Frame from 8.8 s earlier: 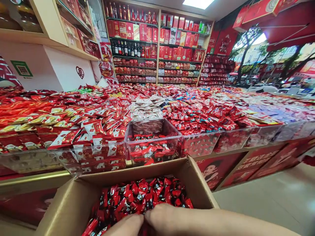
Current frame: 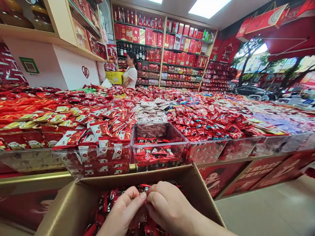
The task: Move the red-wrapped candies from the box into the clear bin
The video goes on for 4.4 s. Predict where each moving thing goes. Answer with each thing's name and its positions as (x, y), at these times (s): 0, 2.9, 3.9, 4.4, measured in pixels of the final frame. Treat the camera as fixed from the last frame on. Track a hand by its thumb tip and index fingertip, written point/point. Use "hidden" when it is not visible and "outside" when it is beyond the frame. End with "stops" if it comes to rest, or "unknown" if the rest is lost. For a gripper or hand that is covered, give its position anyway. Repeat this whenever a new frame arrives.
left hand: (146, 192)/(139, 204) (151, 227)/(152, 225) (145, 188)/(150, 190) (148, 192)/(142, 180)
right hand: (148, 206)/(149, 208) (154, 225)/(148, 219) (156, 197)/(151, 195) (153, 195)/(157, 192)

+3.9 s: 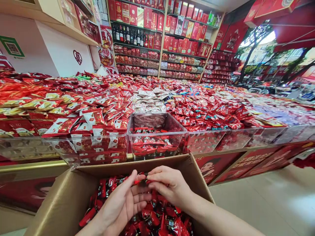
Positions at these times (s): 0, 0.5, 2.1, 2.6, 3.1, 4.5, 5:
left hand: (141, 175)/(146, 177) (144, 180)/(139, 168) unknown
right hand: (152, 184)/(147, 182) (149, 182)/(153, 180) (158, 145)/(157, 142) (152, 124)/(152, 124) (150, 211)/(146, 191) (156, 187)/(153, 186) (158, 204)/(152, 205)

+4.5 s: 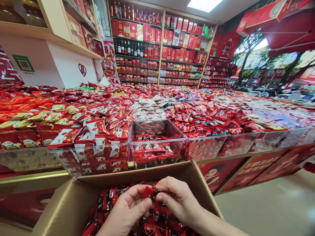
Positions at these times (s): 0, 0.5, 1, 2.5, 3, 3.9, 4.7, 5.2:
red and black wrapped candy: hidden hidden hidden hidden hidden (143, 183) (148, 186) (145, 190)
left hand: (152, 199)/(151, 189) (146, 190)/(143, 199) (142, 188)/(142, 193) unknown
right hand: (158, 197)/(155, 196) (160, 215)/(155, 216) (160, 138)/(162, 136) (160, 141)/(159, 141) (158, 137)/(158, 136) (145, 185)/(146, 190) (151, 176)/(151, 184) (150, 179)/(152, 183)

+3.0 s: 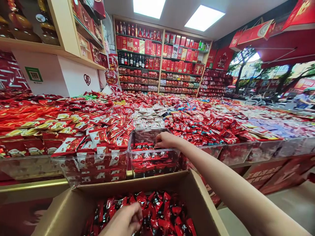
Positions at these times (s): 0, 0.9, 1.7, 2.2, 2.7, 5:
red and black wrapped candy: hidden (141, 192) (146, 196) (144, 200) (139, 203) hidden
right hand: (157, 146)/(157, 145) (144, 194)/(145, 200) (149, 186)/(149, 194) (148, 189)/(150, 193) (148, 198)/(149, 190) (144, 144)/(139, 147)

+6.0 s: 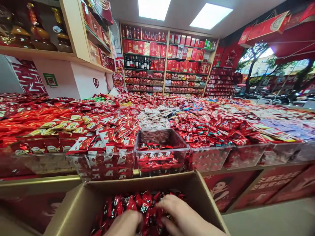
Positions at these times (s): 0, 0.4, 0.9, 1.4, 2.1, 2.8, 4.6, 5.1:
red and black wrapped candy: hidden (155, 203) (159, 193) (155, 199) (158, 203) (151, 204) hidden hidden
left hand: (151, 229)/(148, 224) (154, 200)/(153, 194) (148, 191)/(153, 197) (155, 202)/(150, 187) (155, 202)/(156, 193) (155, 206)/(149, 197) unknown
right hand: (163, 221)/(154, 211) (158, 202)/(159, 207) (165, 196)/(165, 195) (162, 202)/(163, 195) (166, 199)/(161, 194) (157, 234)/(151, 221) (153, 143)/(152, 144) (148, 134)/(148, 134)

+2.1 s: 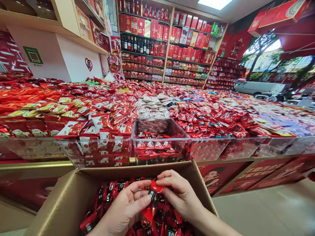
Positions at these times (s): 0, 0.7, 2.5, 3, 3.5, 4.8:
red and black wrapped candy: (154, 191) (147, 192) hidden hidden hidden hidden
left hand: (151, 190)/(152, 182) (151, 194)/(145, 185) unknown
right hand: (162, 188)/(157, 183) (152, 220)/(146, 209) (150, 132)/(149, 133) (146, 121)/(145, 122) (144, 209)/(141, 195) (155, 205)/(145, 181)

